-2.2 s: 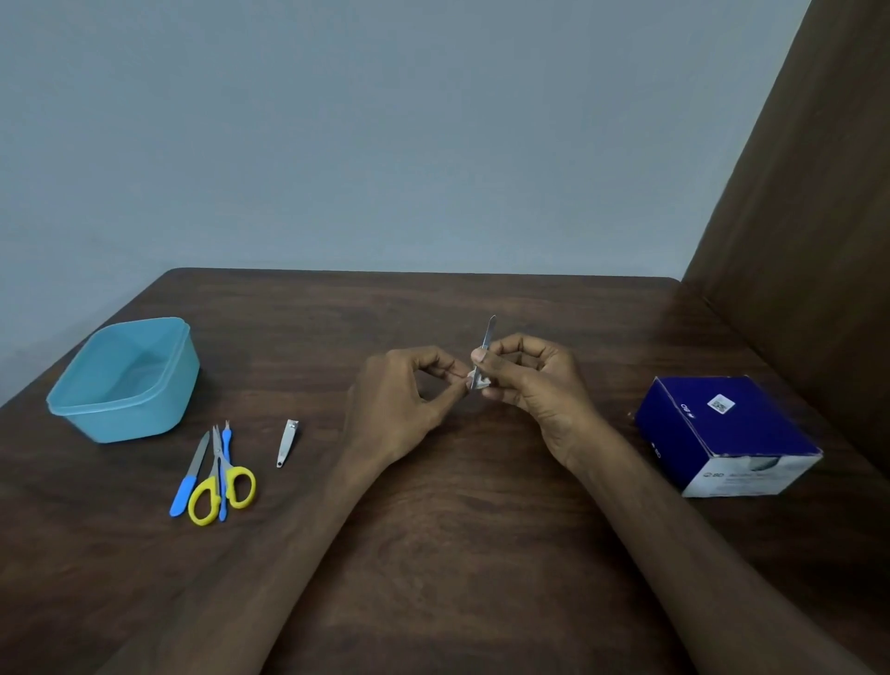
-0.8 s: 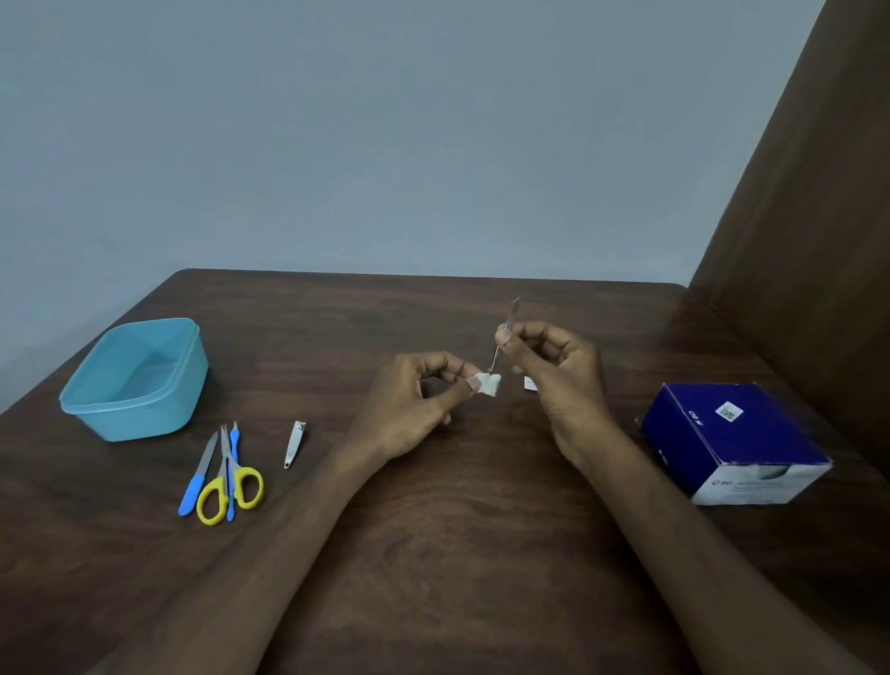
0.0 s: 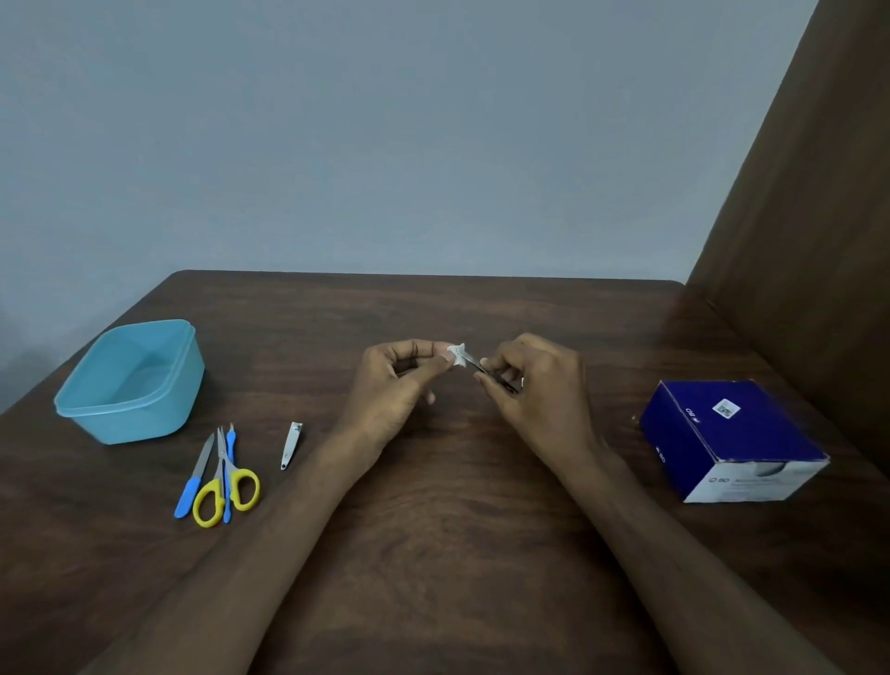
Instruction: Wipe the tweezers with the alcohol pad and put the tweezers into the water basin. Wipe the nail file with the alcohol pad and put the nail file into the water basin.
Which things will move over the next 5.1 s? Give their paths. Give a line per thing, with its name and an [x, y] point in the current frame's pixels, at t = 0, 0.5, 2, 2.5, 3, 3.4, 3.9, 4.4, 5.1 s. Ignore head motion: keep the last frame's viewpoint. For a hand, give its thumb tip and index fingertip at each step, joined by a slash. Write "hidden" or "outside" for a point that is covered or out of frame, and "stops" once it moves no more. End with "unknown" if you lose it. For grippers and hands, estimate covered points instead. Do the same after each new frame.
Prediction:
metal tweezers: [491, 374] [474, 363] [142, 366] [134, 380] [126, 394] stops
white alcohol pad: [456, 355] [451, 342] hidden hidden [297, 285] [269, 358] [297, 394] [313, 393] [310, 393]
right hand: [485, 375]/[495, 373] [474, 369]/[470, 360] [121, 346]/[125, 328] unknown

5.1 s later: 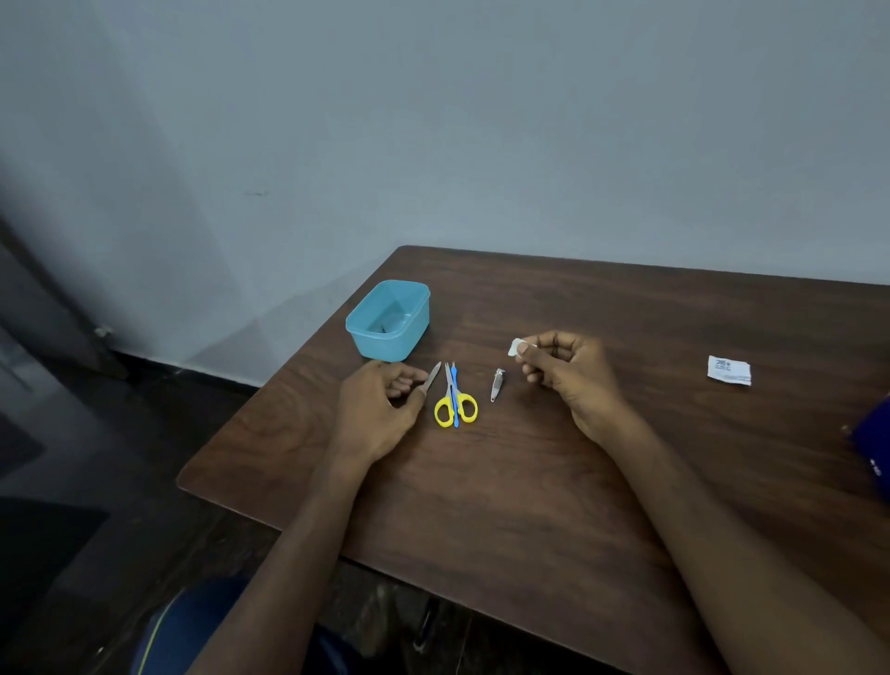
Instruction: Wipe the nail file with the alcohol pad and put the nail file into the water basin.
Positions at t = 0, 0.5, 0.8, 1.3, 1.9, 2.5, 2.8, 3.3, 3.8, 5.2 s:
white alcohol pad: [517, 348] [516, 349] [521, 341] [607, 331] [618, 327] [630, 317] [627, 317] [631, 313] [625, 322] [617, 320]
blue-handled nail file: [424, 387] [419, 385] [452, 335] [611, 315] [630, 314] [633, 311] [636, 309] [632, 312] [635, 310] [626, 312]
left hand: [422, 388]/[427, 375] [415, 386]/[413, 387] [449, 339]/[448, 338] [606, 334]/[603, 325] [614, 337]/[605, 320] [596, 330]/[598, 312] [584, 314]/[599, 309] [569, 300]/[594, 308] [579, 302]/[599, 310] [616, 331]/[604, 334]
right hand: [521, 352]/[521, 351] [520, 352]/[521, 352] [527, 343]/[528, 343] [615, 331]/[616, 339] [619, 327]/[617, 332] [627, 319]/[617, 329] [623, 318]/[619, 330] [627, 314]/[616, 327] [623, 322]/[619, 329] [619, 324]/[619, 322]

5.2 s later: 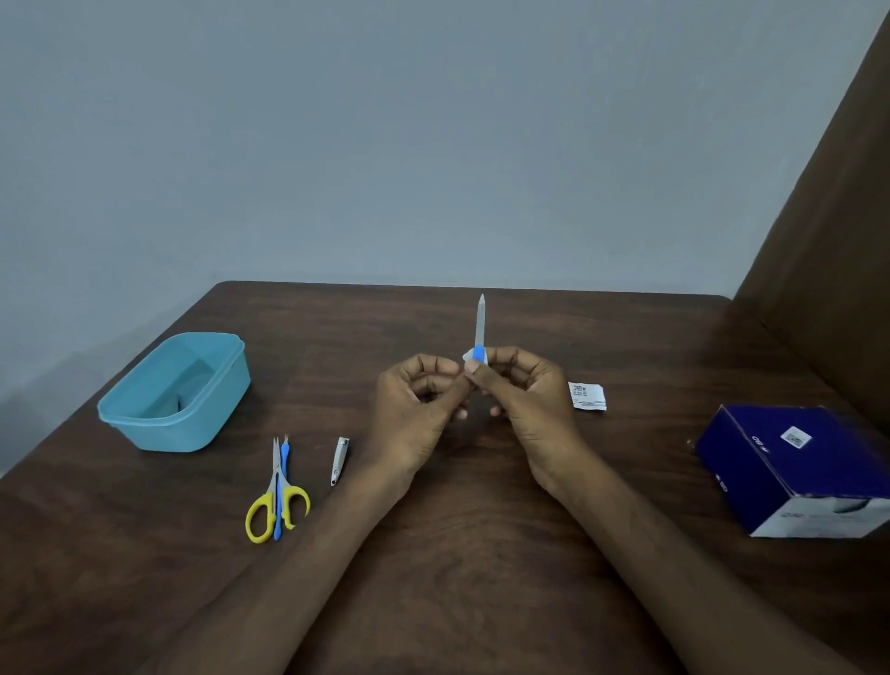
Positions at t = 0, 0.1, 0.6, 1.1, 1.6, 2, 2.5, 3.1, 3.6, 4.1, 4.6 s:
white alcohol pad: [471, 358] [472, 358] [486, 358] [479, 361] [481, 367] [490, 360] [473, 377] [482, 358] [539, 334] [514, 346] [496, 359]
blue-handled nail file: [478, 349] [480, 351] [480, 355] [475, 354] [470, 362] [475, 351] [449, 354] [482, 362] [492, 375] stops
left hand: [471, 372]/[459, 375] [472, 371]/[457, 372] [426, 356]/[442, 356] [424, 358]/[441, 358] [430, 355]/[445, 358] [434, 356]/[448, 360] [447, 360]/[454, 366] [473, 383]/[477, 380] [478, 396]/[484, 392] stops
right hand: [473, 362]/[473, 360] [473, 364]/[476, 359] [476, 369]/[481, 360] [474, 366]/[479, 364] [471, 373]/[479, 371] [476, 365]/[483, 364] [461, 382]/[468, 381] [483, 357]/[498, 355] [541, 326]/[551, 327] [515, 334]/[542, 322] [492, 348]/[520, 335]

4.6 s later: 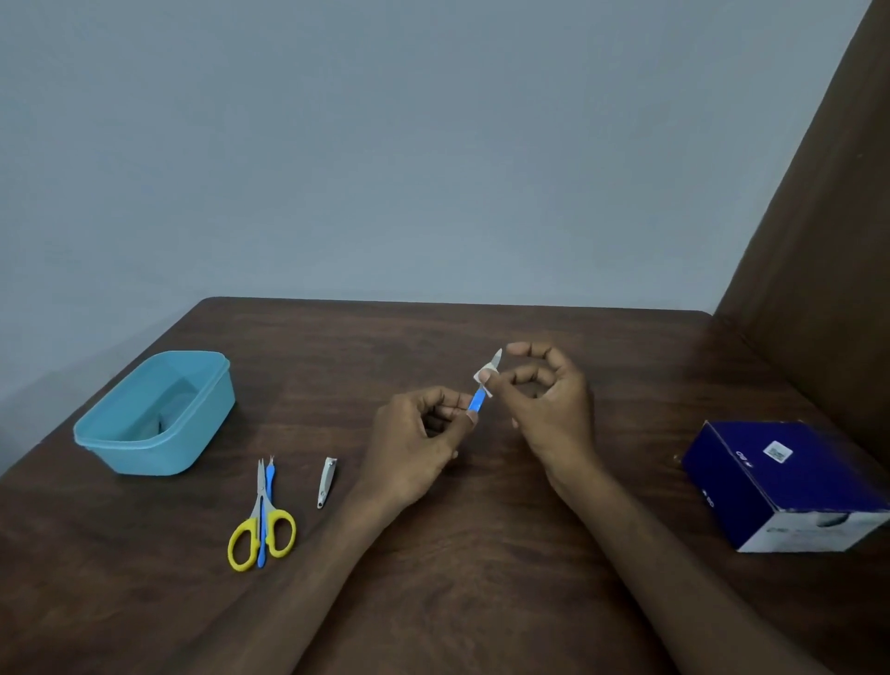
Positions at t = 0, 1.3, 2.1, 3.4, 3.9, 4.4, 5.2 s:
white alcohol pad: [485, 376] [483, 380] [485, 382] [513, 359] [477, 390] [518, 359] [510, 364]
left hand: [469, 414]/[476, 410] [462, 391]/[468, 404] stops
right hand: [481, 365]/[508, 352] [490, 382]/[485, 363] [490, 379]/[487, 377] [516, 363]/[527, 340] [481, 391]/[491, 366] [519, 366]/[533, 345] [519, 364]/[528, 345]

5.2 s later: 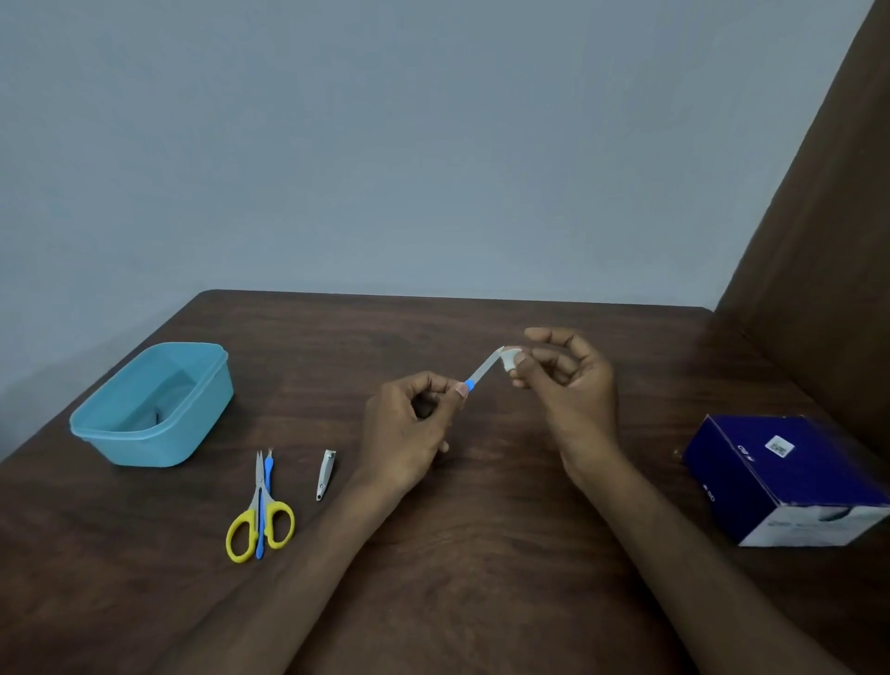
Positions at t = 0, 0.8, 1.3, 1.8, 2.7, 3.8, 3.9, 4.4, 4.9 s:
white alcohol pad: [510, 358] [477, 378] [513, 370] [511, 357] [510, 354] [507, 362] [514, 357] [498, 363] [475, 367]
left hand: [461, 385]/[464, 395] [469, 408]/[464, 418] [459, 397]/[454, 406] [463, 408]/[460, 416] [470, 396]/[472, 397] [468, 399]/[471, 397] [469, 400]/[472, 397] [462, 392]/[464, 395] [465, 386]/[466, 387]
right hand: [520, 358]/[529, 339] [491, 378]/[486, 362] [522, 368]/[545, 347] [517, 367]/[539, 343] [513, 364]/[513, 352] [507, 359]/[507, 357] [516, 354]/[512, 357] [498, 372]/[497, 361] [483, 380]/[481, 373]

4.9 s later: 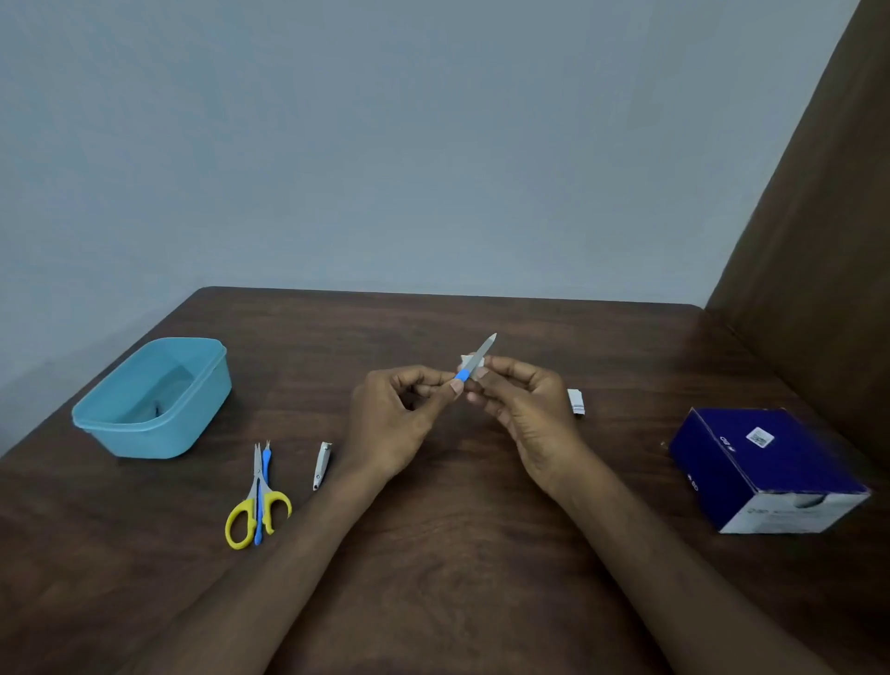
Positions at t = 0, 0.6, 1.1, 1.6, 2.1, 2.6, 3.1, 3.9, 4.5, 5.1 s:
white alcohol pad: [469, 362] [460, 379] [482, 368] [478, 376] [470, 376] [474, 376] [482, 375] [469, 381] [467, 383] [457, 384]
blue-handled nail file: [466, 372] [465, 372] [471, 361] [460, 360] [439, 372] [449, 377] [448, 375] [451, 380] [445, 372] [445, 375]
left hand: [458, 380]/[459, 381] [461, 380]/[440, 396] [412, 349]/[424, 379] [406, 341]/[429, 364] [432, 356]/[430, 375] [441, 364]/[442, 373] [441, 365]/[443, 373] [445, 367]/[441, 387] [438, 357]/[429, 376] [439, 361]/[433, 379]
right hand: [476, 375]/[474, 367] [463, 376]/[451, 380] [467, 376]/[468, 375] [460, 379]/[465, 381] [467, 379]/[463, 383] [466, 382]/[466, 373] [467, 382]/[468, 367] [474, 386]/[460, 382] [460, 391]/[459, 386] [448, 403]/[450, 387]

